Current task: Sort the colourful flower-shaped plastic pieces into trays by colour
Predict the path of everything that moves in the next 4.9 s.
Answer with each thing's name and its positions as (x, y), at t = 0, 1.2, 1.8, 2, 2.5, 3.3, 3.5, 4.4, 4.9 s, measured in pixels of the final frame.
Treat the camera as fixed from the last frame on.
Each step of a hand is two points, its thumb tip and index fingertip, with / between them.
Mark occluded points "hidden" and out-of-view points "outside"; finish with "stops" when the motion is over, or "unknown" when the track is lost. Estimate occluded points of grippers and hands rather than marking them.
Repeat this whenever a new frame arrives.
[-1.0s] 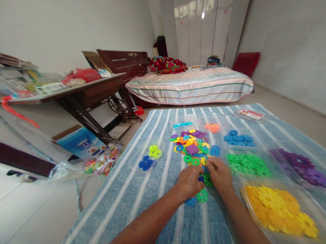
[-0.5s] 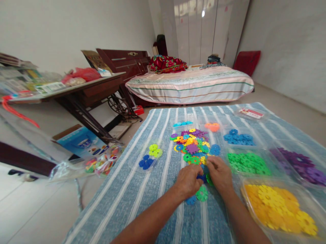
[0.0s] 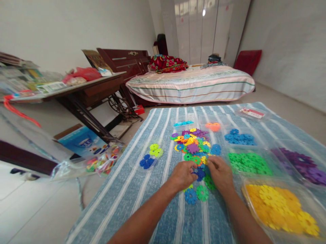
dark blue flower piece: (199, 174) (147, 165) (147, 162) (147, 162) (147, 162) (147, 162) (147, 162) (147, 162) hidden
small dark blue flower piece: hidden (198, 178) (198, 178) (199, 178) (161, 154) hidden hidden hidden hidden
lime green flower piece: (188, 187) (188, 187) (188, 187) (188, 187) (188, 187) (188, 184) (188, 185) (156, 148) hidden
left hand: (196, 177)/(197, 172) (149, 161)/(146, 164) (187, 173)/(186, 176) (197, 180)/(198, 178) (161, 156)/(162, 158) (184, 186)/(186, 183) (185, 189)/(186, 185) (155, 144)/(157, 143) (191, 206)/(193, 196)

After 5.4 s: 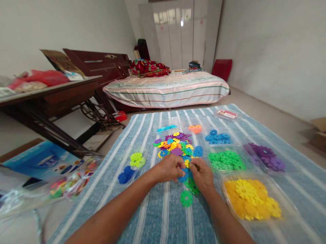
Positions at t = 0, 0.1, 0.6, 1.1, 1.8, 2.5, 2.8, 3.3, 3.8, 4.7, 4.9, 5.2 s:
blue flower piece: (183, 175) (194, 163) hidden hidden hidden hidden hidden hidden hidden hidden hidden hidden
light green flower piece: (186, 199) (186, 199) (186, 199) (186, 199) (186, 199) (186, 199) (186, 199) (187, 202) (188, 187) hidden hidden hidden
green flower piece: (195, 188) (195, 188) (195, 188) (194, 189) (192, 166) hidden hidden hidden hidden hidden hidden hidden
green flower piece: (189, 182) (189, 182) (189, 182) (189, 182) (189, 182) (187, 187) (193, 168) hidden hidden hidden hidden hidden
left hand: (183, 175)/(183, 175) (194, 160)/(195, 160) (189, 170)/(188, 173) (192, 189)/(187, 181) (192, 167)/(189, 167) (184, 189)/(183, 186) (194, 168)/(192, 167) (186, 205)/(183, 199) (190, 188)/(187, 185) (172, 145)/(163, 142) (174, 150)/(167, 146) (179, 176)/(174, 164)

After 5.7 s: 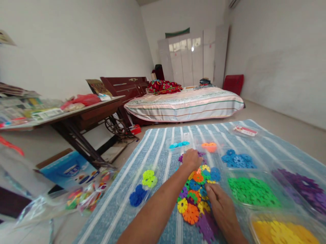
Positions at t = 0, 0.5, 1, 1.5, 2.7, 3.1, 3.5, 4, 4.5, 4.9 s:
blue flower piece: (215, 174) (215, 174) (215, 174) (215, 174) (215, 183) (205, 190) hidden hidden hidden hidden
left hand: (202, 158)/(198, 156) (197, 172)/(193, 169) (208, 156)/(202, 151) (206, 163)/(199, 159) (213, 186)/(218, 183) (203, 198)/(205, 194) (194, 200)/(197, 185) (179, 195)/(181, 187) (179, 194)/(178, 185) (180, 195)/(178, 184)
right hand: (208, 188)/(204, 191) (207, 188)/(203, 192) (208, 180)/(206, 188) (208, 182)/(205, 188) (210, 186)/(212, 200) (210, 188)/(216, 204) (205, 192)/(205, 195) (200, 202)/(199, 203) (196, 211)/(196, 205) (201, 216)/(200, 210)

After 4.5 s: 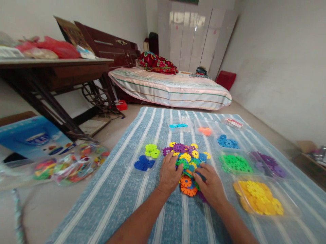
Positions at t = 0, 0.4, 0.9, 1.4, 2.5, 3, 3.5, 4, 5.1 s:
orange flower piece: (207, 184) (207, 184) (207, 184) (207, 184) (207, 184) (207, 184) (207, 184) (209, 189) (204, 125)
purple flower piece: hidden hidden hidden (178, 148) (178, 148) (177, 147) (262, 144) hidden hidden
right hand: (196, 175)/(194, 171) (199, 178)/(197, 174) (193, 180)/(188, 175) (192, 179)/(188, 175) (205, 126)/(203, 126) (178, 148)/(179, 150) (261, 147)/(262, 147) (210, 193)/(208, 189) (216, 128)/(217, 132)

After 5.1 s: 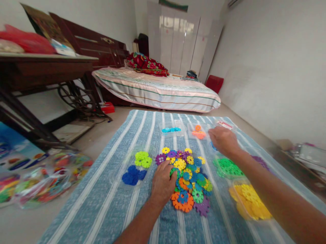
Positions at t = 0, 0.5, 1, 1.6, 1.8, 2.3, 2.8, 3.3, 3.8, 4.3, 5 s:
large purple flower piece: (202, 206) (201, 209) (217, 219) (260, 164) (259, 163) hidden hidden hidden hidden hidden hidden
mint green flower piece: (198, 196) (198, 196) (198, 196) (198, 196) (198, 196) (207, 207) (238, 166) hidden hidden hidden hidden
orange flower piece: (185, 203) (185, 203) (185, 203) (185, 203) (185, 203) (185, 203) (185, 203) (185, 203) (201, 149) (199, 135) hidden
orange flower piece: hidden hidden hidden hidden hidden (178, 199) (178, 199) (178, 199) (178, 199) (178, 202) (194, 167)
right hand: (210, 132)/(211, 137) (205, 215)/(201, 209) (228, 233)/(221, 229) (261, 163)/(261, 163) (262, 163)/(265, 164) (209, 216)/(203, 213) (237, 169)/(235, 164) (193, 209)/(187, 204) (205, 149)/(204, 152) (185, 199)/(184, 194) (198, 164)/(194, 166)

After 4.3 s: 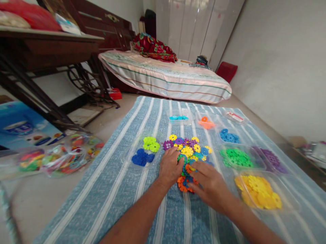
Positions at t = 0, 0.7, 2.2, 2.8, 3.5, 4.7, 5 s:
orange flower piece: (183, 184) (200, 155) (208, 123) hidden hidden hidden hidden
orange flower piece: (192, 185) (192, 185) (194, 186) (207, 123) hidden hidden hidden
purple flower piece: hidden hidden (191, 188) (191, 188) (197, 179) hidden hidden
yellow flower piece: hidden hidden hidden (203, 174) hidden (217, 175) hidden
left hand: (181, 157)/(182, 155) (181, 157)/(182, 155) (181, 158)/(181, 155) (181, 158)/(181, 155) (181, 157)/(182, 154) (175, 153)/(177, 148) (175, 154)/(175, 148)
right hand: (191, 182)/(189, 178) (205, 151)/(201, 153) (199, 191)/(195, 188) (199, 161)/(201, 165) (201, 188)/(198, 187) (212, 170)/(208, 168) (193, 165)/(191, 160)

